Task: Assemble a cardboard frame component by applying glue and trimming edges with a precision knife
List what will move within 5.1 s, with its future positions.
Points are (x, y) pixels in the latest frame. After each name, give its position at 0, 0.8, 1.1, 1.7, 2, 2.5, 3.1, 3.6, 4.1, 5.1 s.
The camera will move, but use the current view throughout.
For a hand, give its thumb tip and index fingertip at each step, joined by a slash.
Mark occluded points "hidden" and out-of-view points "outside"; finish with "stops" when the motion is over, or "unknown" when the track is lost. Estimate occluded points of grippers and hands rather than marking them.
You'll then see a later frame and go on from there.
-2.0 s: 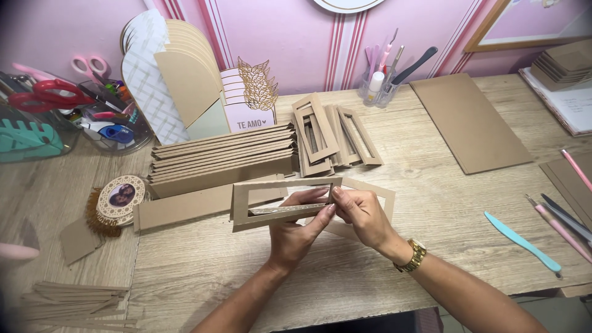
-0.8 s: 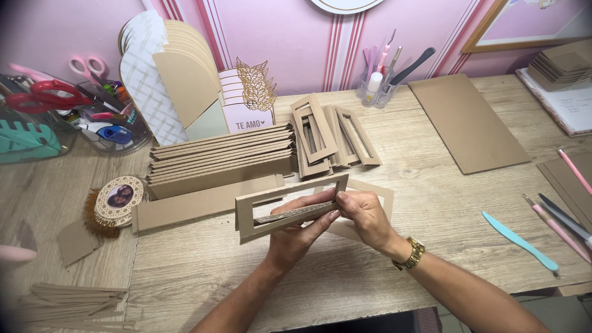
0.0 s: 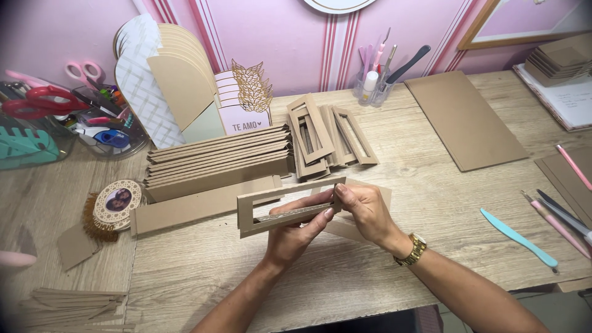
folded cardboard window frame: (290, 205) (284, 204) (283, 206) (289, 206) (286, 204) (285, 203) (289, 203) (317, 167) (288, 200) (302, 192)
white precision knife: hidden hidden hidden hidden hidden hidden hidden hidden (370, 241) (373, 196)
left hand: (335, 209)/(330, 188) (329, 206)/(322, 183) (329, 207)/(323, 185) (335, 209)/(330, 186) (332, 207)/(327, 185) (328, 206)/(322, 183) (335, 208)/(328, 186) (254, 194)/(283, 162) (315, 194)/(314, 183) (314, 202)/(305, 196)
right hand: (331, 187)/(339, 219) (334, 196)/(331, 217) (332, 196)/(345, 221) (331, 187)/(335, 219) (333, 193)/(334, 219) (331, 196)/(339, 221) (331, 186)/(341, 218) (351, 167)/(366, 191) (324, 197)/(350, 223) (326, 203)/(328, 191)

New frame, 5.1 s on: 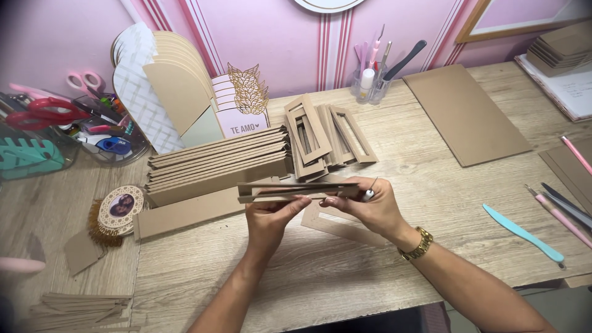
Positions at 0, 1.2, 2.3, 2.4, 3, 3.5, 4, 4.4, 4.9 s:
folded cardboard window frame: (298, 192) (308, 187) (319, 176) (320, 176) (314, 180) (309, 183) (324, 170) (316, 181) (317, 181)
white precision knife: (369, 194) (374, 188) (377, 185) (378, 185) (373, 186) (367, 188) (380, 181) (372, 185) (374, 184)
left hand: (310, 202)/(301, 197) (311, 202)/(295, 199) (308, 196)/(293, 191) (309, 196)/(294, 192) (311, 201)/(298, 197) (319, 199)/(303, 194) (305, 192)/(292, 181) (312, 199)/(301, 186) (310, 205)/(298, 198)
right hand: (322, 203)/(324, 191) (326, 201)/(332, 189) (329, 195)/(335, 184) (330, 195)/(335, 184) (327, 201)/(332, 190) (322, 203)/(328, 193) (337, 187)/(343, 178) (329, 199)/(336, 189) (331, 199)/(338, 188)

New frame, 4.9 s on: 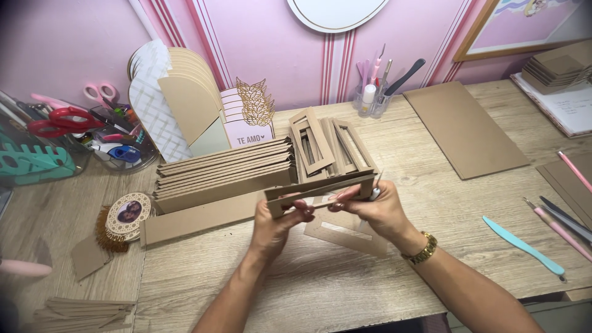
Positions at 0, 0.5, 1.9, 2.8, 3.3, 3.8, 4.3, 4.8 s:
folded cardboard window frame: (320, 191) (329, 183) (315, 189) (319, 200) (320, 194) (320, 190) (319, 184) (321, 184)
left hand: (313, 214)/(301, 207) (313, 208)/(303, 198) (317, 210)/(307, 204) (313, 209)/(296, 192) (319, 210)/(307, 203) (313, 210)/(304, 201) (308, 205)/(300, 200) (307, 201)/(298, 194)
right hand: (333, 209)/(339, 198) (341, 200)/(346, 188) (338, 203)/(348, 193) (331, 209)/(337, 193) (327, 213)/(334, 202) (336, 209)/(341, 196) (335, 199)/(339, 189) (334, 200)/(338, 190)

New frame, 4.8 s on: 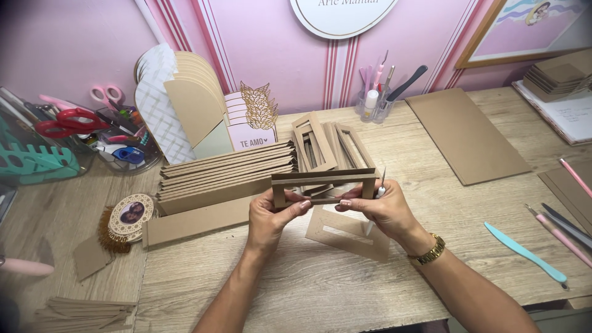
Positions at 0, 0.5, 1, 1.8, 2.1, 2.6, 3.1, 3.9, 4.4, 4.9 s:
folded cardboard window frame: (324, 188) (324, 190) (324, 190) (328, 184) (329, 184) (319, 191) (310, 198) (311, 198) (320, 189) (321, 187)
white precision knife: (378, 198) (379, 197) (381, 195) (381, 196) (382, 195) (375, 199) (365, 210) (368, 208) (377, 200) (378, 199)
left hand: (310, 205)/(301, 197) (310, 208)/(295, 188) (312, 207)/(300, 200) (304, 199)/(292, 188) (303, 201)/(291, 188) (314, 208)/(305, 196) (322, 213)/(311, 206) (321, 213)/(312, 206) (308, 203)/(296, 200) (307, 202)/(279, 177)
right hand: (337, 204)/(341, 194) (337, 208)/(342, 195) (340, 206)/(344, 195) (341, 203)/(346, 191) (343, 203)/(348, 191) (333, 211)/(337, 198) (324, 216)/(327, 203) (329, 216)/(330, 204) (340, 207)/(342, 196) (340, 204)/(345, 193)

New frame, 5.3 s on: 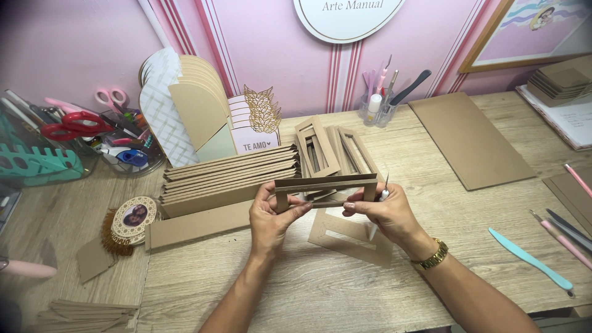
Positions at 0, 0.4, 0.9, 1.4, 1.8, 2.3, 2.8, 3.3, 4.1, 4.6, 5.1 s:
folded cardboard window frame: (326, 191) (310, 203) (307, 201) (307, 202) (323, 186) (335, 195) (327, 202) (315, 200) (319, 228) (321, 232) (307, 223)
white precision knife: (381, 202) (369, 211) (365, 213) (370, 211) (384, 196) (395, 190) (386, 199) (372, 217) (359, 232) stops
left hand: (310, 206)/(285, 183) (316, 213)/(294, 200) (319, 213)/(297, 210) (323, 218)/(306, 202) (309, 204)/(286, 187) (308, 206)/(294, 186) (310, 208)/(285, 180) (306, 200)/(301, 189) (324, 209)/(322, 194) (324, 213)/(323, 203) (322, 207)/(314, 186)
right hand: (343, 208)/(348, 195) (328, 220)/(334, 208) (324, 220)/(329, 204) (327, 216)/(332, 201) (342, 202)/(348, 185) (352, 195)/(359, 174) (343, 204)/(352, 186) (331, 220)/(332, 213) (331, 217)/(336, 205) (331, 221)/(335, 206) (333, 223)/(336, 205)

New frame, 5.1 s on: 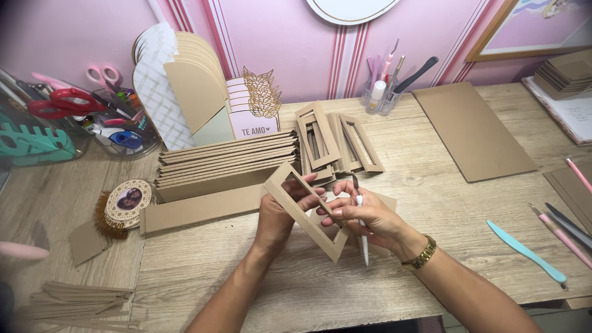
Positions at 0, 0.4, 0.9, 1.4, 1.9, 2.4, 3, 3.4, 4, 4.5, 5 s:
folded cardboard window frame: (306, 212) (291, 197) (290, 197) (325, 222) (322, 219) (325, 222) (324, 224) (343, 183) (319, 174) (326, 176) (334, 169)
white precision knife: (362, 222) (363, 217) (352, 203) (368, 205) (365, 206) (364, 207) (363, 208) (377, 200) (353, 210) (360, 202) (364, 202)
left hand: (322, 196)/(315, 174) (304, 182)/(293, 163) (302, 182)/(294, 162) (336, 218)/(325, 181) (336, 216)/(335, 192) (338, 221)/(324, 173) (340, 224)/(332, 186) (326, 205)/(336, 193) (330, 189)/(318, 182) (335, 190)/(321, 184) (327, 189)/(313, 187)
right hand: (333, 213)/(337, 194) (335, 201)/(333, 192) (349, 187)/(330, 187) (342, 194)/(335, 189) (336, 195)/(335, 202) (341, 197)/(336, 201) (338, 198)/(339, 202) (368, 173)/(364, 174) (345, 178)/(346, 177) (336, 181)/(336, 182) (352, 179)/(352, 178)

